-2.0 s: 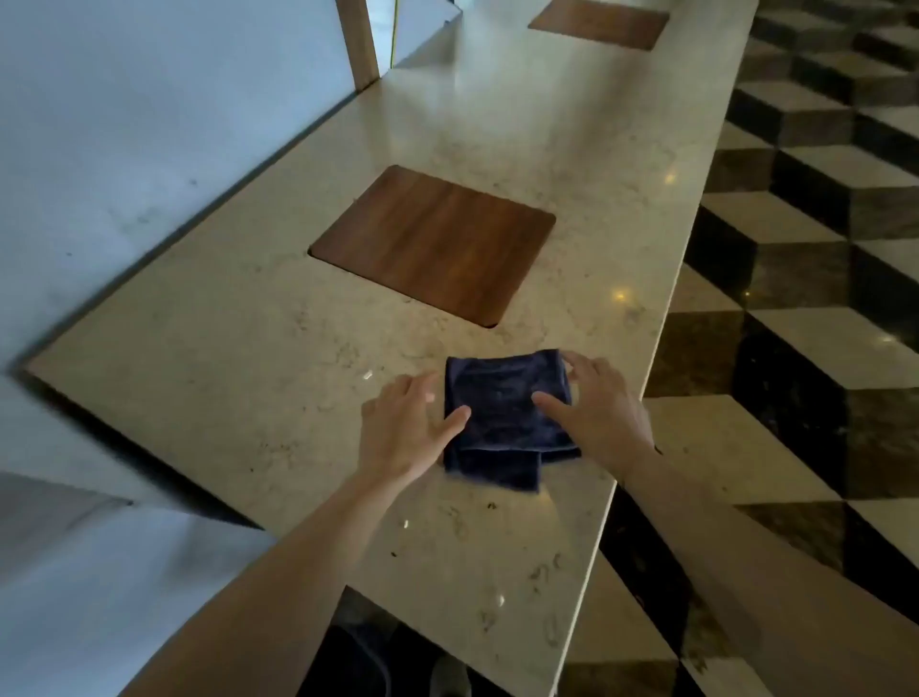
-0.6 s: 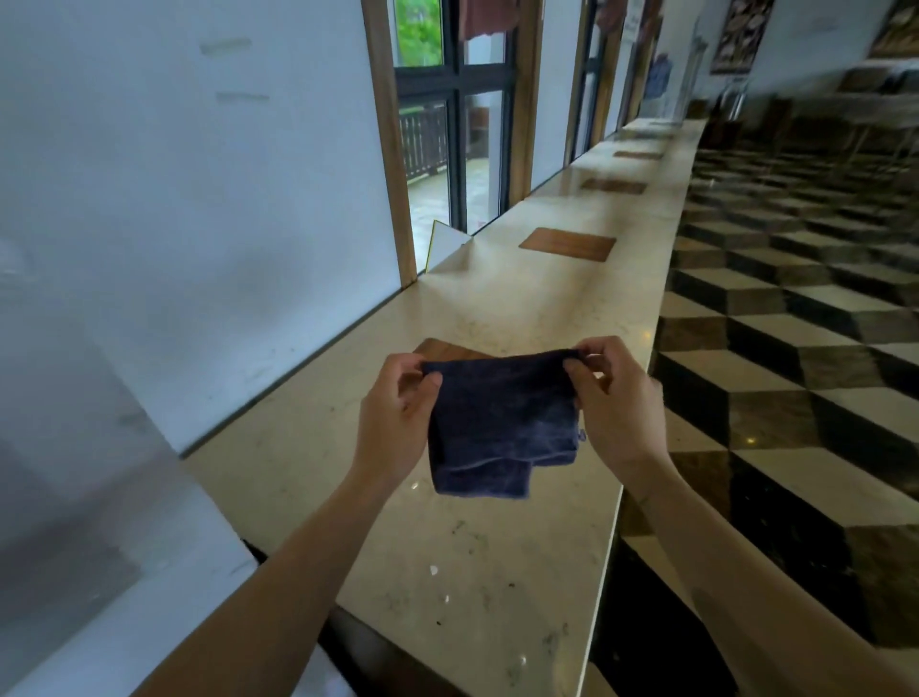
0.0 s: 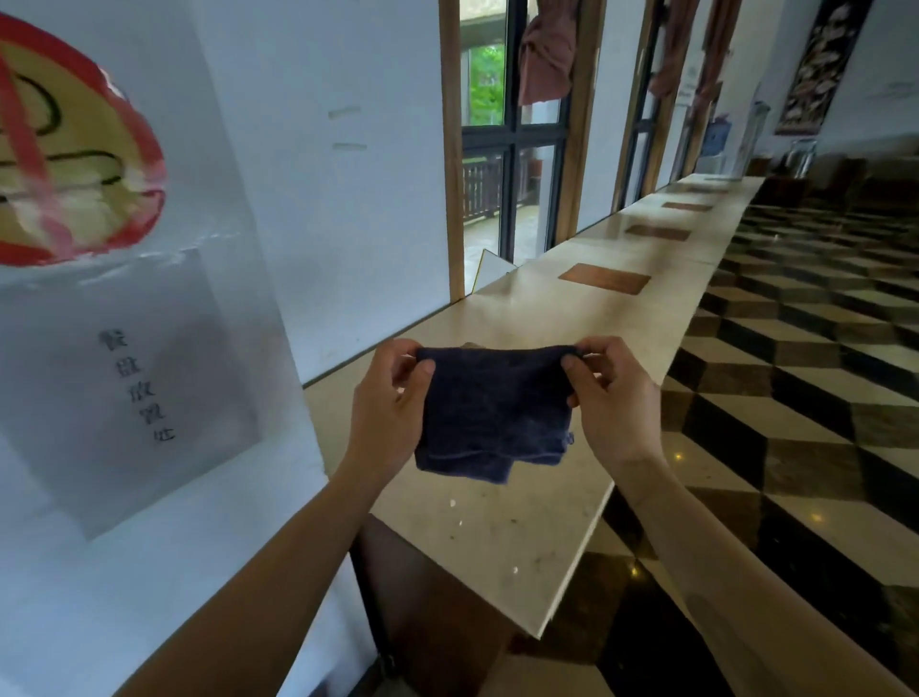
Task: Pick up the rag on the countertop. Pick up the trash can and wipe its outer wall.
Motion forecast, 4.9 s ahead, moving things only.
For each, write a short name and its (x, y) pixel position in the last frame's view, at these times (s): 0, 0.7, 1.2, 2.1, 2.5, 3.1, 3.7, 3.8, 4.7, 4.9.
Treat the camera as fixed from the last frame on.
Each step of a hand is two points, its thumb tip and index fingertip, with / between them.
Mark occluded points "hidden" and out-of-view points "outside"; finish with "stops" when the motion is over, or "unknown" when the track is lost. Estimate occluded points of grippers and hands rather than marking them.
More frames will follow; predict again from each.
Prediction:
dark blue rag: (495, 408) outside outside outside outside outside outside outside outside outside
left hand: (424, 361)/(430, 354) (38, 680)/(37, 656) outside outside outside outside outside outside outside outside
right hand: (571, 356)/(573, 348) (373, 578)/(370, 560) outside outside unknown

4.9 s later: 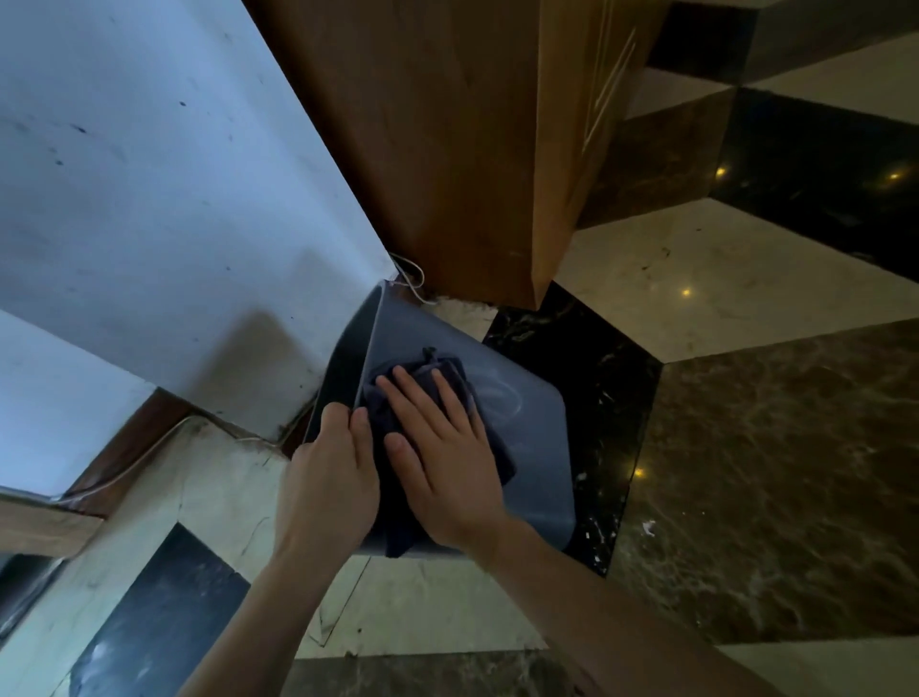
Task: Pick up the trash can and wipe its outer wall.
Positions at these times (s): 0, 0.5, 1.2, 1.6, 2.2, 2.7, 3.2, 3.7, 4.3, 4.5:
dark blue rag: (431, 438) (440, 396) (421, 472) (447, 458) (548, 418) (545, 418) (565, 418) (587, 430) (594, 414) (563, 407)
gray plastic trash can: (452, 434) (440, 442) (452, 442) (463, 459) (462, 459) (452, 477) (442, 433) (453, 413) (460, 425) (462, 423)
left hand: (359, 410)/(356, 437) (352, 418)/(351, 454) (355, 412)/(364, 446) (355, 434)/(357, 477) (385, 454)/(385, 489) (413, 274)/(419, 314) (420, 268)/(416, 309) (408, 351)/(424, 361) (375, 334)/(391, 382) (385, 336)/(403, 378)
right hand: (395, 425)/(389, 372) (419, 370)/(423, 328) (422, 460)/(407, 419) (457, 427)/(451, 389) (556, 379)/(553, 368) (557, 386)/(556, 374) (600, 380)/(587, 377) (617, 402)/(608, 393) (596, 360)/(581, 372) (561, 349)/(549, 333)

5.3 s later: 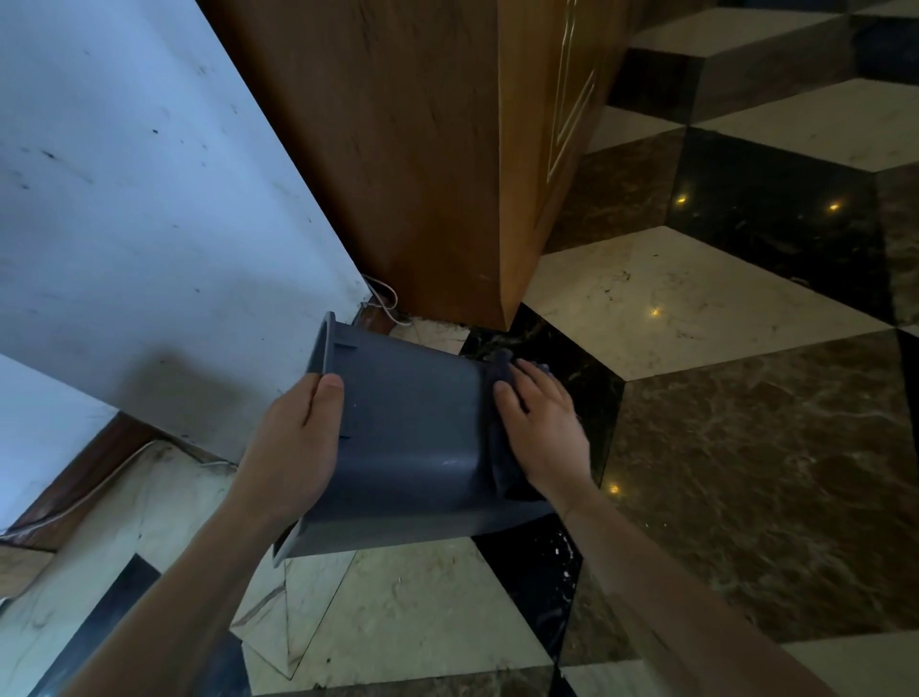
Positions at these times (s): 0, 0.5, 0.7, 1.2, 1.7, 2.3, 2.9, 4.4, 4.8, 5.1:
dark blue rag: (505, 425) (550, 443) (502, 438) (364, 472) (456, 460) (559, 446) (543, 456) (412, 503) (343, 521) (376, 452)
gray plastic trash can: (416, 443) (425, 447) (415, 452) (438, 449) (398, 462) (420, 454) (419, 465) (412, 538) (440, 543) (419, 549)
left hand: (336, 368)/(349, 416) (331, 380)/(362, 399) (333, 387)/(369, 404) (338, 383)/(371, 410) (304, 384)/(346, 413) (324, 419)/(347, 396) (323, 324)/(352, 385) (370, 411)/(384, 433) (327, 452)/(383, 454) (321, 454)/(354, 477)
right hand: (500, 383)/(503, 363) (555, 397)/(548, 400) (493, 392)/(488, 374) (355, 418)/(381, 322) (461, 423)/(438, 388) (572, 393)/(568, 372) (545, 438)/(544, 384) (446, 462)/(443, 400) (349, 463)/(347, 406) (390, 405)/(397, 372)

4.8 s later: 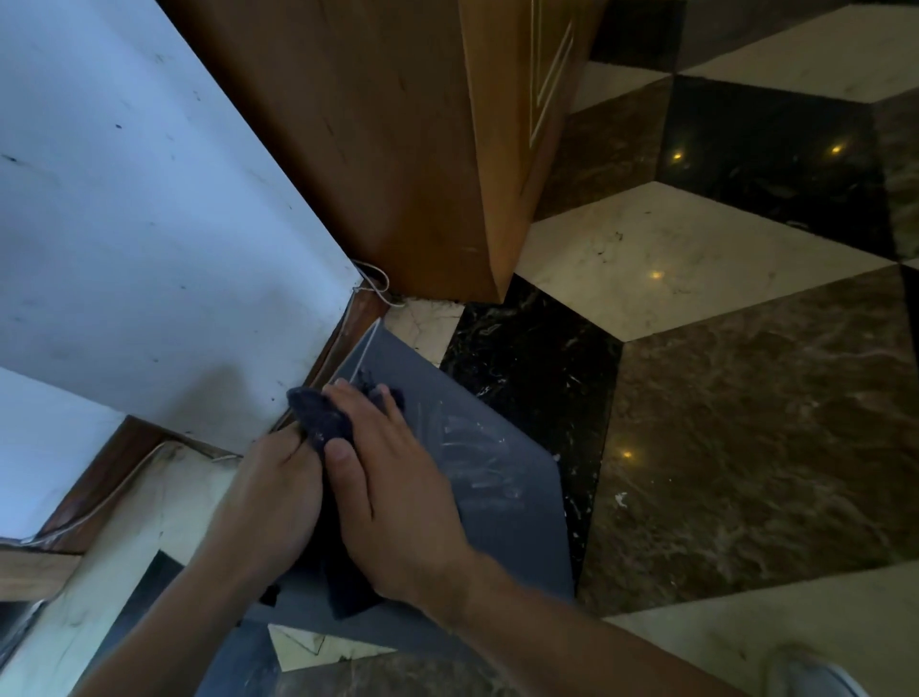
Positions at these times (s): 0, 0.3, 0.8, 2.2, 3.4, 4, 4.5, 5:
dark blue rag: (337, 496) (372, 430) (529, 454) (579, 480) (571, 398) (424, 333) (479, 377) (519, 386)
gray plastic trash can: (438, 510) (417, 518) (399, 508) (404, 509) (445, 388) (473, 391) (425, 395) (420, 398)
left hand: (319, 432)/(373, 429) (312, 434)/(346, 453) (288, 421)/(312, 455) (317, 397)/(319, 430) (379, 313)/(374, 341) (400, 344)/(414, 373) (318, 360)/(343, 386) (340, 361)/(358, 394)
right hand: (337, 439)/(334, 385) (381, 382)/(386, 350) (531, 425)/(525, 432) (580, 424)/(567, 425) (583, 367)/(569, 366) (436, 308)/(420, 290) (491, 347)/(487, 345) (528, 358)/(520, 354)

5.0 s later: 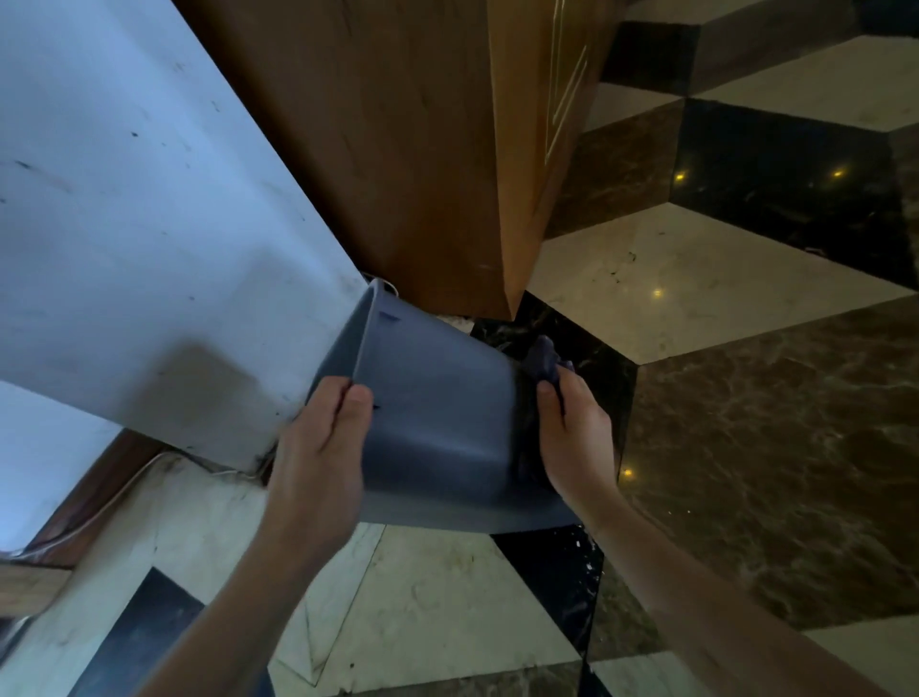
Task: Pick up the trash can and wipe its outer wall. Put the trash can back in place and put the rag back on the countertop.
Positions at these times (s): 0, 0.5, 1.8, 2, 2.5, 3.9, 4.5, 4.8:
dark blue rag: (536, 410) (385, 384) (602, 424) (509, 413) (544, 376) (483, 347) (478, 319) (432, 269)
gray plastic trash can: (438, 424) (464, 427) (438, 425) (429, 426) (441, 416) (375, 390) (365, 397) (361, 381)
left hand: (355, 383)/(373, 419) (354, 387)/(382, 411) (362, 350)/(359, 384) (445, 344)/(423, 364) (397, 361)/(396, 356) (225, 454)/(228, 453) (201, 459)/(207, 461) (235, 322)/(253, 331)
right hand: (546, 381)/(536, 377) (378, 391)/(373, 351) (580, 337)/(582, 380) (449, 321)/(479, 353) (481, 295)/(494, 298) (427, 280)/(429, 289) (448, 248)/(456, 245) (425, 181)/(416, 182)

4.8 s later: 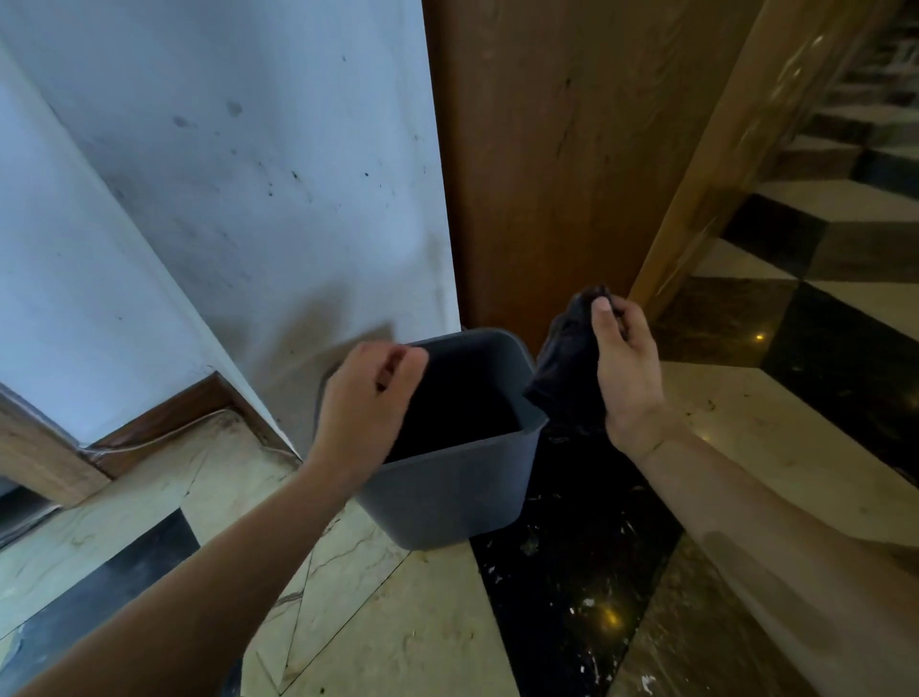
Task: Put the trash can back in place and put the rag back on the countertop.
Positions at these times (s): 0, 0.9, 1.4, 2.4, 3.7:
dark blue rag: (572, 366) hidden hidden hidden outside

